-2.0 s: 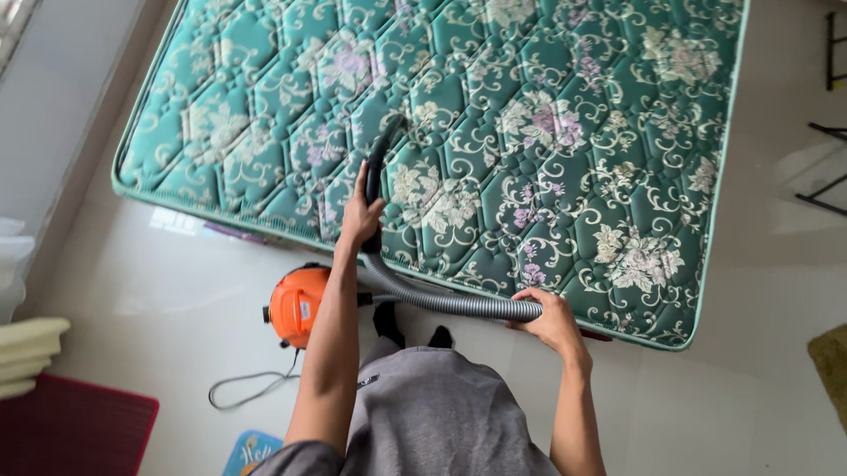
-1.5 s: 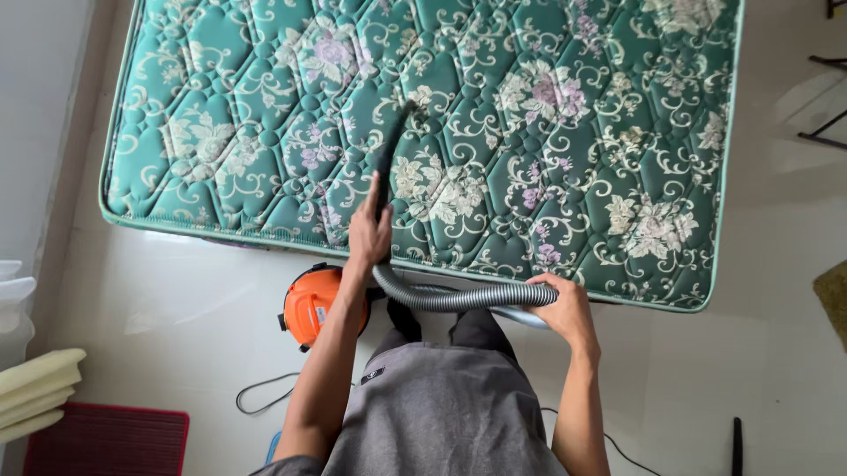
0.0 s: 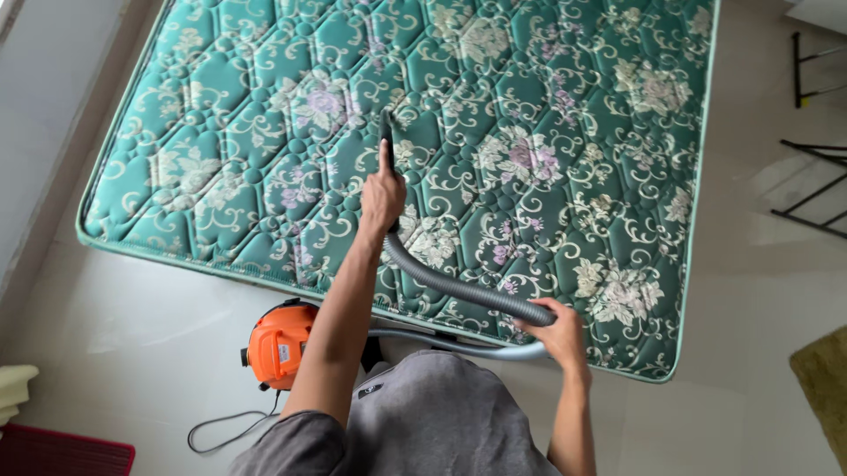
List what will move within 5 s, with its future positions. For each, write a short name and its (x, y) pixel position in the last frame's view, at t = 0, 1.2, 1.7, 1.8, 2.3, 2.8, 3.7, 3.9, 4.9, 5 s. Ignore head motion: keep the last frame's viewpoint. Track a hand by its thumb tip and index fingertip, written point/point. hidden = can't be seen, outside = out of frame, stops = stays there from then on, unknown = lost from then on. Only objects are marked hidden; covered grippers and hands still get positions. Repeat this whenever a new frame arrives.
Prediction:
grey vacuum hose with black nozzle: (396, 251) (388, 332) (388, 254) (389, 258) (393, 303) (400, 305) (399, 321) (394, 355) (349, 343) (349, 336)
left hand: (398, 174)/(378, 139) (395, 262)/(379, 213) (392, 194)/(378, 147) (393, 197)/(380, 149) (400, 233)/(396, 184) (406, 240)/(399, 191) (409, 252)/(408, 204) (409, 281)/(407, 230) (368, 265)/(372, 220) (368, 258)/(367, 213)
right hand: (518, 324)/(534, 304) (521, 342)/(532, 311) (502, 339)/(516, 317) (500, 340)/(514, 317) (512, 350)/(523, 319) (524, 354)/(539, 323) (523, 359)/(537, 326) (523, 366)/(532, 330) (461, 392)/(471, 356) (459, 396)/(471, 361)

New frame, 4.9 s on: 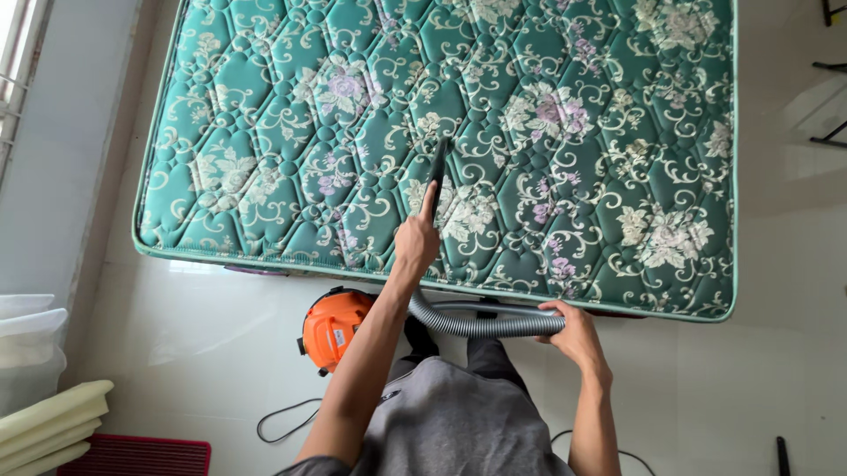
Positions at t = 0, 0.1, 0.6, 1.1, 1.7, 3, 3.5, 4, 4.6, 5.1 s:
grey vacuum hose with black nozzle: (420, 304) (418, 297) (414, 360) (424, 319) (459, 313) (433, 396) (421, 350) (400, 424) (378, 359) (360, 426)
left hand: (428, 227)/(429, 181) (427, 221)/(423, 174) (423, 286)/(424, 239) (428, 247)/(420, 202) (454, 233)/(450, 192) (436, 313)/(435, 266) (419, 268)/(417, 228) (400, 342)/(397, 291) (373, 281)/(364, 239) (366, 344)/(369, 296)
right hand: (536, 342)/(541, 307) (534, 346)/(541, 311) (538, 357)/(540, 320) (551, 361)/(558, 329) (571, 373)/(577, 342) (557, 392)/(556, 350) (542, 393)/(543, 353) (522, 413)/(522, 369) (498, 405)/(503, 366) (478, 410)/(478, 373)

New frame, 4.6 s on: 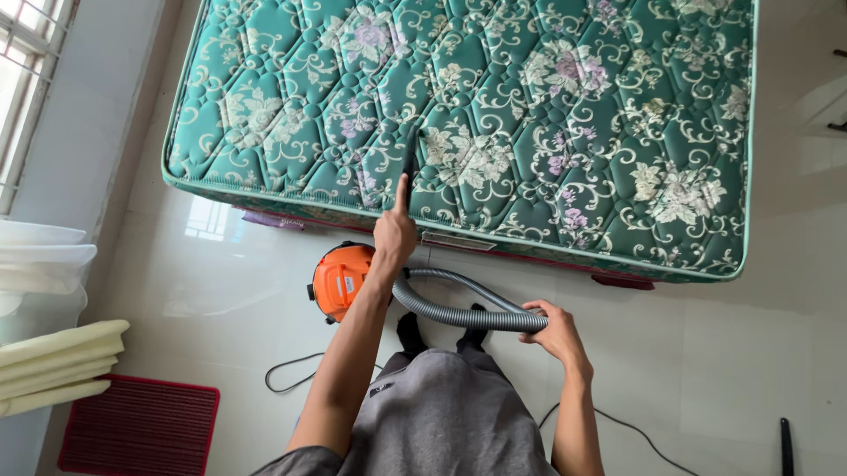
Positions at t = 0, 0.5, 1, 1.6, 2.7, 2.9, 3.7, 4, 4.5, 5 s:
grey vacuum hose with black nozzle: (404, 292) (386, 352) (327, 341) outside outside outside (554, 449) (585, 430) (600, 417) (602, 402)
orange canister vacuum cleaner: (349, 283) (349, 283) (349, 283) (349, 283) (349, 283) (349, 283) (508, 371) (549, 369) (702, 382) outside
left hand: (401, 217)/(395, 174) (394, 274)/(399, 226) (327, 245)/(312, 193) (262, 471)/(176, 464) outside/(273, 470) (389, 471)/(321, 458) (505, 418)/(445, 398) (540, 391)/(485, 363) (566, 365)/(522, 329) (584, 336)/(560, 288)
right hand: (520, 342)/(526, 306) (500, 345)/(502, 310) (468, 350)/(451, 329) (468, 366)/(448, 357) (617, 317)/(617, 317) (645, 326)/(642, 324) (753, 296)/(759, 299) (814, 285)/(825, 294) (809, 282)/(812, 282) (759, 300)/(780, 307)

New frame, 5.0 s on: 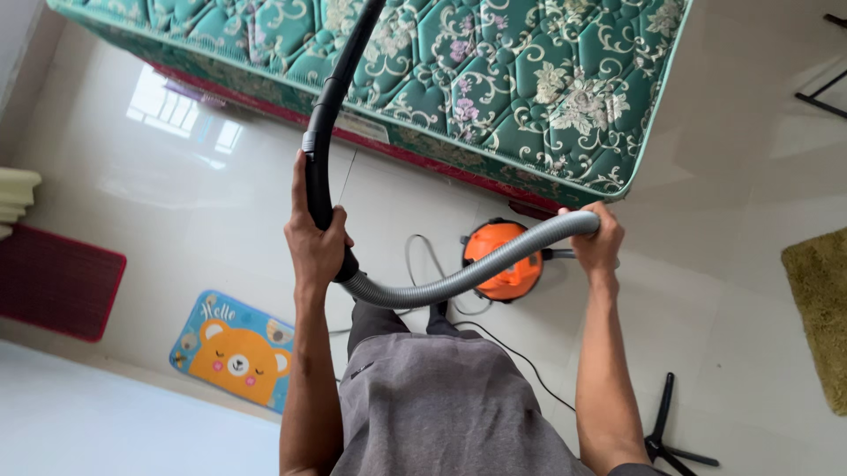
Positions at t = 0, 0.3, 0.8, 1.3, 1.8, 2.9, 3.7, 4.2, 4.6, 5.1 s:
grey vacuum hose with black nozzle: (361, 286) (329, 258) (283, 221) (273, 216) (269, 213) (291, 224) (311, 214) (310, 173) (299, 138) (297, 131)
orange canister vacuum cleaner: (503, 260) (522, 257) (477, 224) stops
left hand: (337, 213)/(296, 153) (311, 179)/(274, 109) (270, 132)/(233, 52) (261, 131)/(232, 52) (261, 122)/(234, 38) (284, 133)/(259, 56) (335, 140)/(351, 61) (359, 117)/(396, 55) (354, 93)/(402, 39) (359, 89)/(409, 36)
right hand: (562, 211)/(580, 219) (529, 218)/(548, 218) (464, 253)/(478, 251) (469, 245)/(484, 238) (435, 253)/(451, 239) (418, 269)/(417, 253) (515, 265)/(536, 263) (480, 265)/(503, 262) (452, 252)/(477, 254) (446, 248)/(471, 250)

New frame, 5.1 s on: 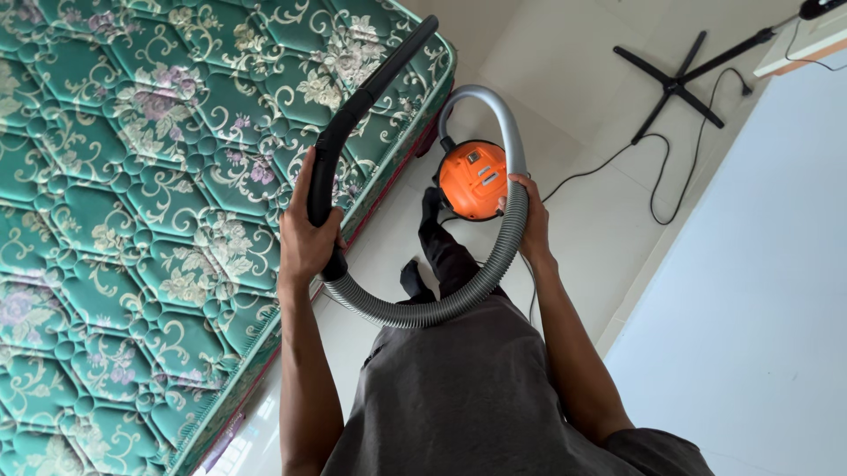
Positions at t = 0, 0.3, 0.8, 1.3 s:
grey vacuum hose with black nozzle: (344, 288) (343, 281) (356, 274) (404, 252)
left hand: (333, 214)/(307, 149) (333, 207)/(303, 142) (339, 199)/(300, 138) (351, 190)/(285, 149)
right hand: (498, 199)/(510, 177) (500, 205)/(509, 180) (512, 208)/(521, 178) (558, 173)/(536, 166)

